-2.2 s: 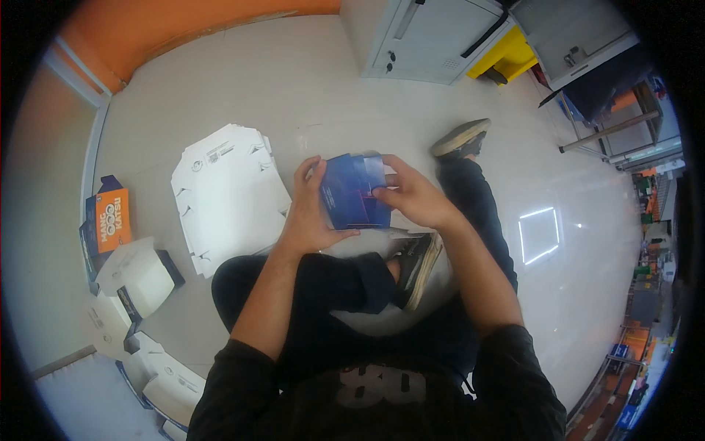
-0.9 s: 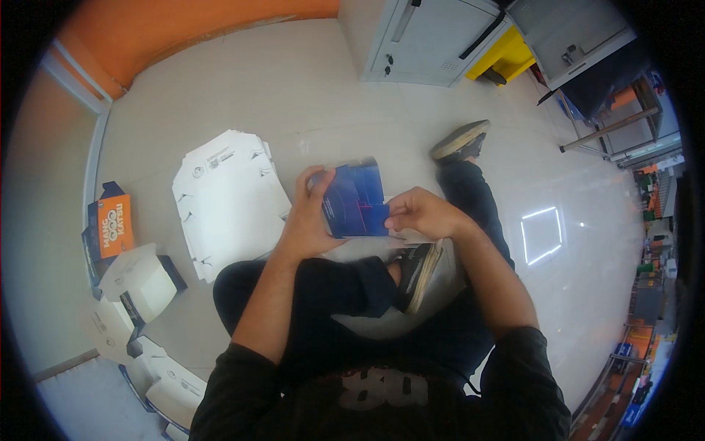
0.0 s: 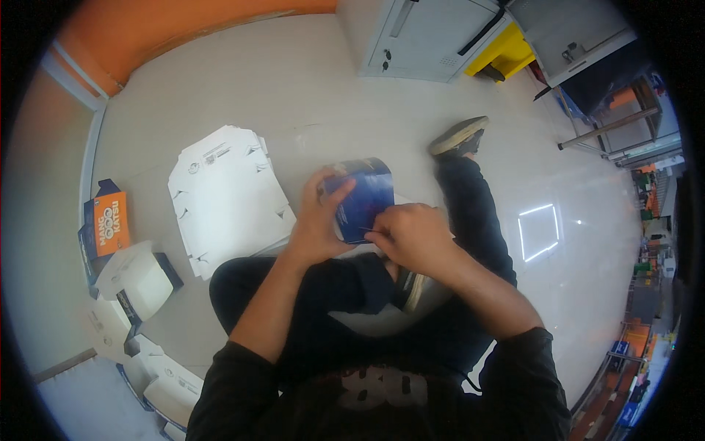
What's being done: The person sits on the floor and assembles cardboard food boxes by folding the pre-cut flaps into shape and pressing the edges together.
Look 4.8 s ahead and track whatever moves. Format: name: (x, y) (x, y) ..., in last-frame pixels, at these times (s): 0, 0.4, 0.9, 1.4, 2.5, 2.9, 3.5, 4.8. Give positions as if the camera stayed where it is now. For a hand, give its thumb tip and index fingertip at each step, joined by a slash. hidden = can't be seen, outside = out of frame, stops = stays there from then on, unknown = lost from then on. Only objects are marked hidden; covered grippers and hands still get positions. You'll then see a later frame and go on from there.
stack of nested blue cardboard food boxes: (366, 196) (366, 190) (362, 183) stops
left hand: (357, 238)/(348, 175) (365, 239)/(358, 192) (371, 227)/(356, 192) (367, 228)/(354, 196) (367, 225)/(355, 191) (367, 228)/(359, 181) (364, 226)/(359, 174) (341, 199)/(329, 193)
right hand: (375, 241)/(382, 235) (384, 215)/(387, 209) (381, 205)/(388, 200) (376, 204)/(373, 192) (381, 187)/(379, 179) (381, 200)/(382, 198) (382, 198)/(388, 184) (371, 183)/(362, 180)

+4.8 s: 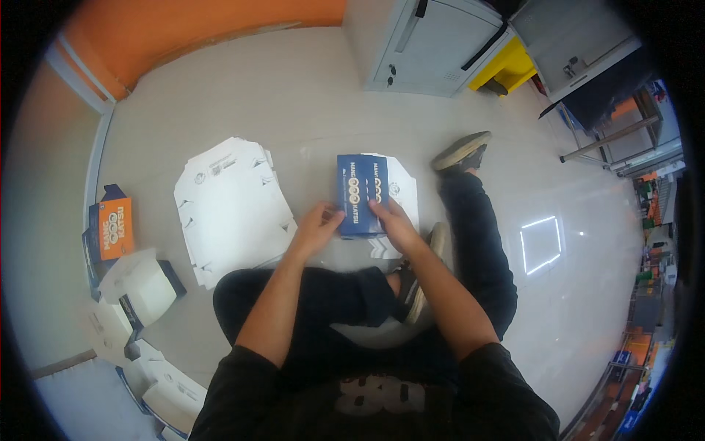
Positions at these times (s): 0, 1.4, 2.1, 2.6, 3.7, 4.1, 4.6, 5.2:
stack of nested blue cardboard food boxes: (363, 195) (348, 198) (348, 198) (348, 198) (348, 198) (348, 198) (353, 200) (343, 206)
blue and white cardboard food box: (141, 287) (141, 287) (141, 287) (141, 287) (150, 206) (488, 207) (392, 185) (371, 203)
blue and white cardboard food box: (349, 195) (334, 206) (334, 206) (334, 206) (334, 206) (334, 206) (337, 201) hidden
left hand: (344, 214)/(332, 208) (323, 206)/(288, 180) (261, 259)/(238, 211) (258, 238)/(254, 202) (183, 282)/(192, 271) (443, 272)/(466, 265) (350, 199)/(336, 172) (343, 200)/(329, 174)
right hand: (374, 199)/(365, 195) (392, 203)/(406, 184) (390, 258)/(402, 231) (389, 258)/(397, 233) (391, 273)/(411, 244) (440, 266)/(446, 256) (397, 209)/(386, 214) (400, 213)/(386, 225)

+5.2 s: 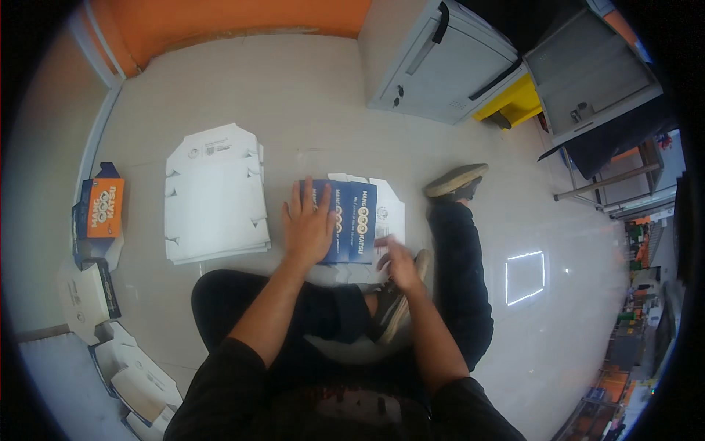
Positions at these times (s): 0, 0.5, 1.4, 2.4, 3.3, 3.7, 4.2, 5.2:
left hand: (335, 215)/(325, 187) (348, 221)/(333, 187) (348, 222)/(335, 187) (356, 232)/(342, 192) (358, 230)/(343, 193) (355, 230)/(342, 192) (354, 229)/(342, 192) (357, 231)/(348, 194)
right hand: (390, 236)/(374, 245) (377, 196)/(366, 184) (360, 190)/(356, 186) (370, 193)/(367, 186) (370, 191)/(363, 191) (363, 189)/(358, 192) (370, 207)/(369, 195) (370, 202)/(368, 193)

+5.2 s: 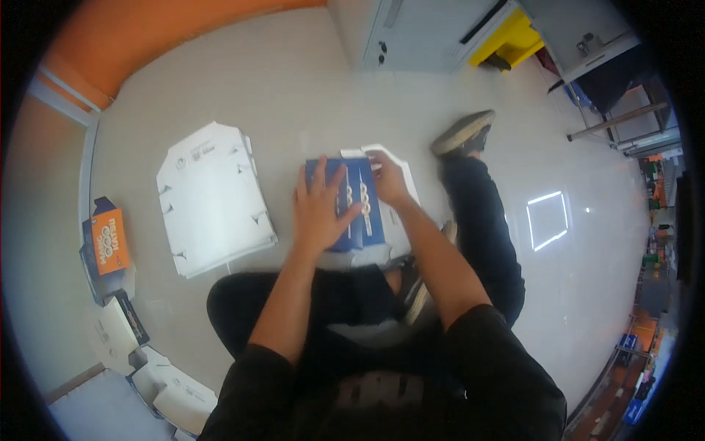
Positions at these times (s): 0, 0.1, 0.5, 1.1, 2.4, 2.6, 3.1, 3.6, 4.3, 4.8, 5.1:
stack of nested blue cardboard food boxes: (343, 203) (346, 201) (344, 200) (339, 198) (341, 183) (348, 182) (367, 187) (359, 186) (382, 267) (364, 266) (364, 263)
blue and white cardboard food box: (371, 205) (373, 200) (369, 198) (361, 196) (370, 184) (377, 181) (398, 186) (393, 184) hidden hidden hidden
blue and white cardboard food box: hidden hidden hidden hidden (320, 183) (326, 182) (344, 183) (337, 184) (348, 291) stops
left hand: (360, 207)/(342, 169) (362, 205)/(343, 166) (358, 203)/(340, 165) (349, 197)/(328, 162) (311, 227)/(305, 213) (311, 224)/(309, 212) (331, 232)/(322, 206) (343, 231)/(318, 199) (369, 318)/(349, 274) (361, 311)/(329, 285) (359, 309)/(326, 279)
right hand: (370, 171)/(366, 162) (389, 187)/(382, 174) (378, 248)/(370, 234) (360, 241)/(360, 237) (361, 229)/(358, 217) (367, 226)/(365, 216) (365, 223)/(363, 205) (357, 221)/(360, 206) (403, 295)/(383, 254) (398, 292)/(395, 280) (404, 284)/(403, 281)

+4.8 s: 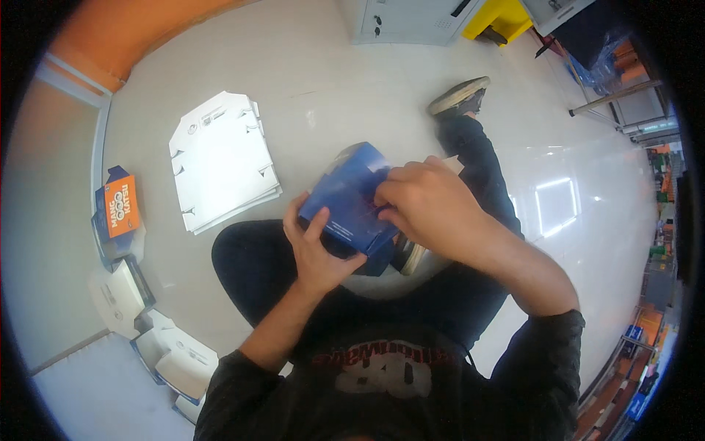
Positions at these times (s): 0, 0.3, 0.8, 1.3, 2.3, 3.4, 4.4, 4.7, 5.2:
stack of nested blue cardboard food boxes: (358, 193) (358, 192) (355, 188) (353, 188) (345, 185) (351, 185) (378, 186) (401, 128) (359, 103)
blue and white cardboard food box: (339, 220) (341, 221) (338, 217) (338, 218) (328, 213) (336, 216) (339, 221) (307, 206) (232, 217)
left hand: (359, 249)/(324, 208) (357, 248)/(322, 205) (356, 245)/(320, 203) (357, 246)/(323, 209) (353, 240)/(305, 204) (357, 247)/(323, 201) (364, 248)/(335, 219) (338, 227)/(273, 200) (267, 230)/(187, 232)
right hand: (390, 214)/(386, 201) (397, 210)/(395, 207) (382, 217)/(391, 207) (375, 218)/(391, 205) (377, 220)/(382, 206) (369, 217)/(369, 199) (391, 184)/(379, 131) (431, 119)/(427, 73) (359, 149)/(362, 123)

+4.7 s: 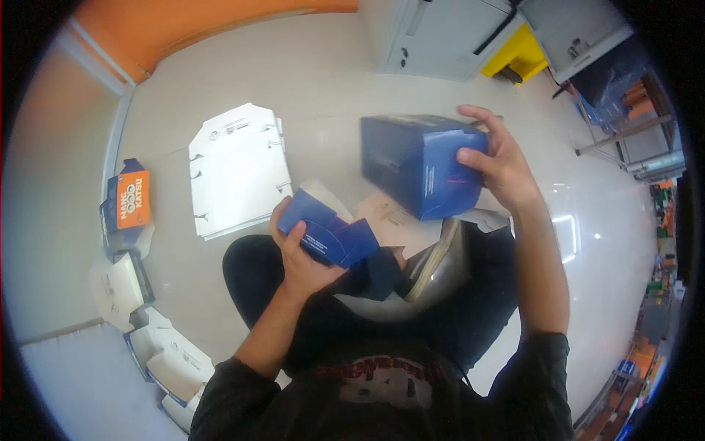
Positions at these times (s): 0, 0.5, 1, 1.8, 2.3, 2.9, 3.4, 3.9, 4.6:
stack of nested blue cardboard food boxes: (424, 165) (382, 133) (374, 146) stops
blue and white cardboard food box: (328, 228) (255, 229) (311, 228) (334, 234) (325, 232) (326, 226) (323, 231) (337, 224) (427, 187)
left hand: (353, 251)/(300, 219) (286, 246)/(211, 238) (338, 254)/(278, 217) (352, 261)/(327, 224) (345, 256)/(300, 223) (253, 269)/(241, 204) (233, 298)/(221, 230) (299, 287)/(256, 221) (372, 222)/(361, 168)
right hand: (453, 161)/(453, 116) (378, 178)/(384, 153) (389, 219)/(390, 210) (381, 246)/(385, 244) (397, 260)/(398, 253) (399, 290)/(403, 285) (392, 318)/(399, 319) (400, 273)/(411, 271) (433, 240)/(443, 235)

